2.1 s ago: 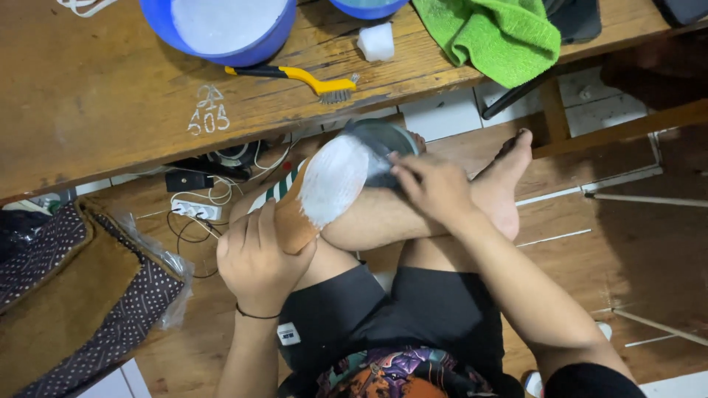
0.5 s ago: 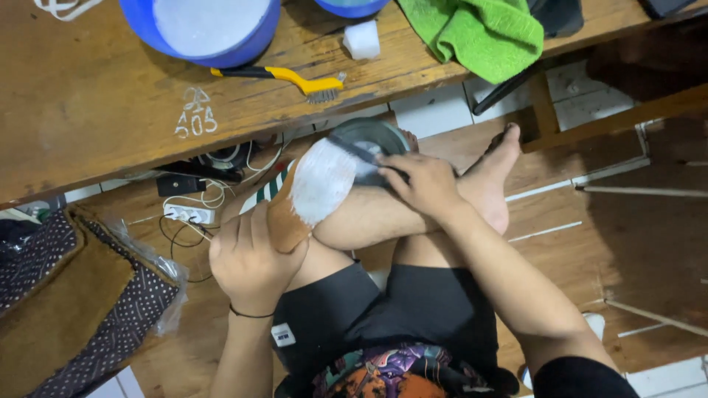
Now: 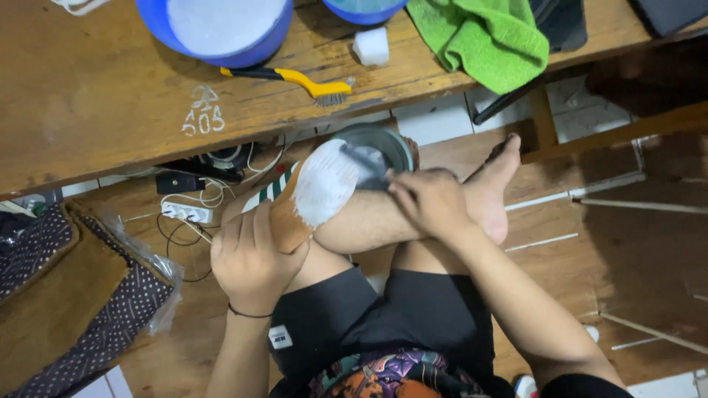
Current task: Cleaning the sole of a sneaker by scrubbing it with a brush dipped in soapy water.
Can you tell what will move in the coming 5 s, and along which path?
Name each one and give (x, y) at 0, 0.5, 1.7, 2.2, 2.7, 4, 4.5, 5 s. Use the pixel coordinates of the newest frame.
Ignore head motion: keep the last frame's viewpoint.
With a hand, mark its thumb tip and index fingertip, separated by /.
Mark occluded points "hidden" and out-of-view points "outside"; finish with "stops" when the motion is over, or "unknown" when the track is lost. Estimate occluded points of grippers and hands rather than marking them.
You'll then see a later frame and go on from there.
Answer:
black scrubbing brush: (374, 166) (365, 169) (367, 178) (367, 180) (367, 165) (366, 155) (373, 162) (364, 179)
right hand: (387, 194)/(384, 190) (385, 180)/(380, 176) (363, 180)/(385, 164) (362, 173)/(376, 162) (361, 163)/(383, 159) (356, 167)/(380, 158) (368, 171)/(393, 163) (368, 177)/(389, 167)

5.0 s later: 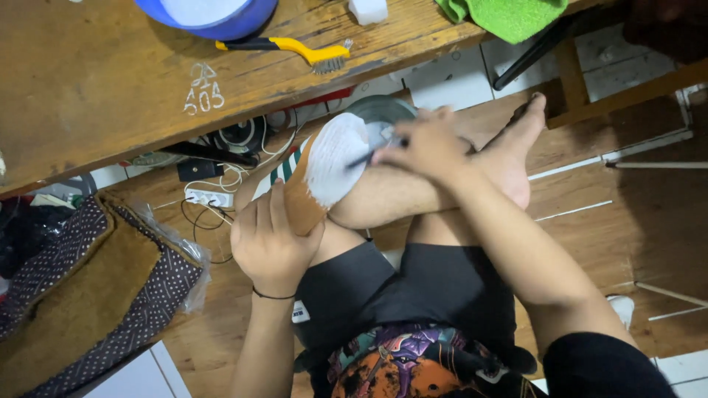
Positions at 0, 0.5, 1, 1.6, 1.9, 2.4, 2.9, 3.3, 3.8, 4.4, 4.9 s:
black scrubbing brush: (374, 154) (383, 129) (350, 155) (366, 129) (373, 118) (356, 139) (346, 180) (383, 134) (382, 122) (339, 164) (355, 149)
right hand: (378, 151)/(400, 140) (378, 133)/(405, 126) (357, 147)/(376, 140) (363, 135)/(387, 128) (364, 131)/(388, 125) (355, 144)/(378, 134) (355, 163)/(371, 147) (376, 151)/(395, 138) (370, 134)/(392, 128) (347, 161)/(372, 153) (364, 160)/(376, 145)

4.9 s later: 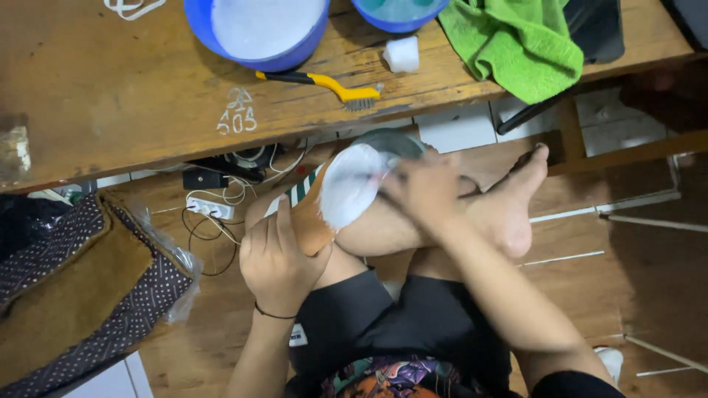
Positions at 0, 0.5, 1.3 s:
black scrubbing brush: (367, 177) (382, 158) (382, 163)
right hand: (375, 188)/(387, 175) (380, 174)/(393, 171) (382, 173)/(399, 163)

